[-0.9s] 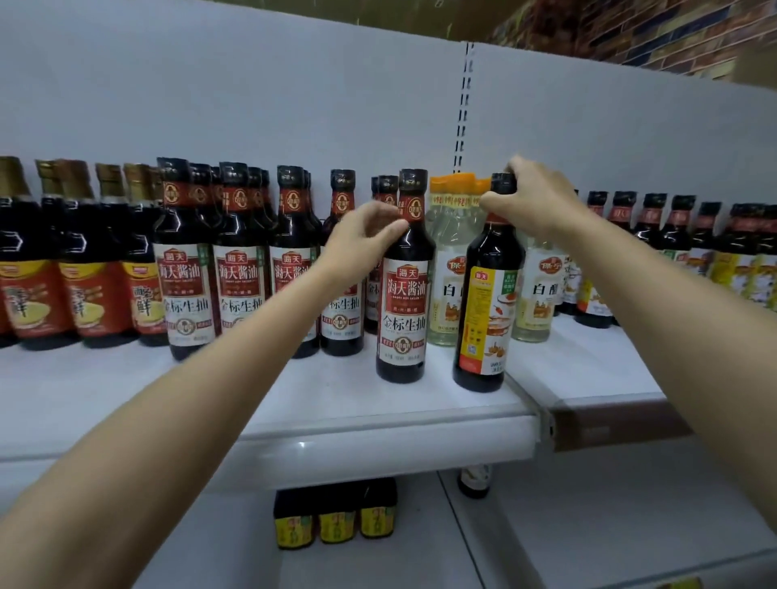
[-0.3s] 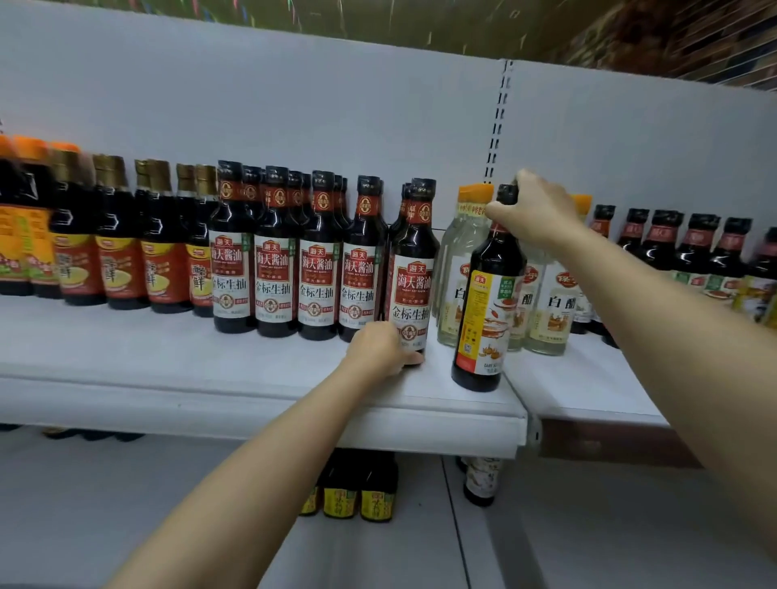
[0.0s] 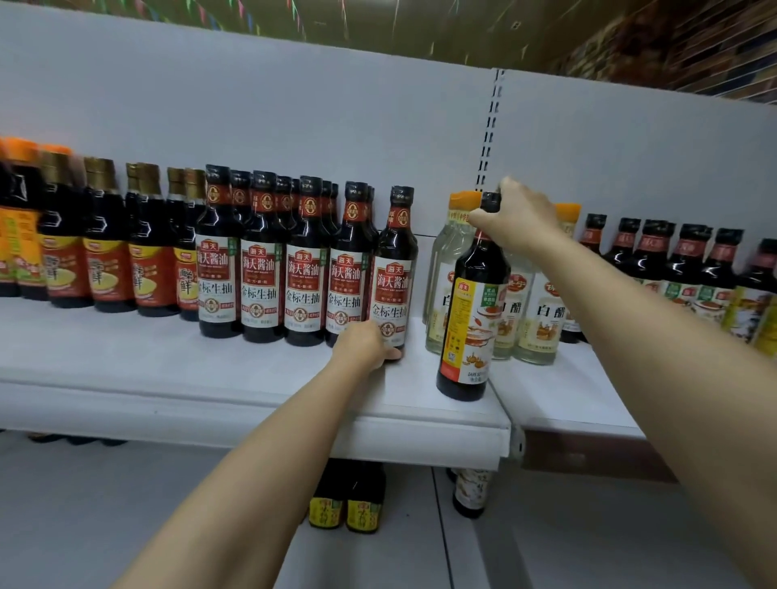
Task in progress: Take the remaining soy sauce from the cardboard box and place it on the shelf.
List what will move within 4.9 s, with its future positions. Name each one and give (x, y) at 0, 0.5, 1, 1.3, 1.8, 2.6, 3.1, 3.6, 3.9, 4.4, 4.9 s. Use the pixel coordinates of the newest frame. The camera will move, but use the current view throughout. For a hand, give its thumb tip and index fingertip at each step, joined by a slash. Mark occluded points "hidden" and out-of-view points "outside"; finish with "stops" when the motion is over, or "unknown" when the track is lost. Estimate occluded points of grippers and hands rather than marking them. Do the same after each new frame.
soy sauce bottle with yellow, white and green label: (475, 301) (475, 300) (476, 299) (477, 299) (508, 303) (617, 311) (618, 303) (604, 296) (606, 295) (600, 293) (601, 291)
left hand: (400, 350)/(373, 342) (396, 342)/(368, 334) (441, 375)/(431, 359) (477, 371)/(451, 329) (480, 378)/(493, 342) (601, 380)/(583, 373) (601, 359)/(581, 364) (596, 354)/(575, 352) (608, 352)/(581, 351) (613, 347)/(575, 343) (603, 344)/(579, 343)
right hand: (469, 212)/(493, 204) (470, 211)/(494, 201) (453, 236)/(483, 253) (461, 361)/(467, 335) (475, 356)/(510, 327) (592, 363)/(624, 345) (598, 351)/(626, 336) (590, 343)/(614, 318) (595, 349)/(603, 322) (593, 342)/(595, 339) (603, 341)/(605, 343)

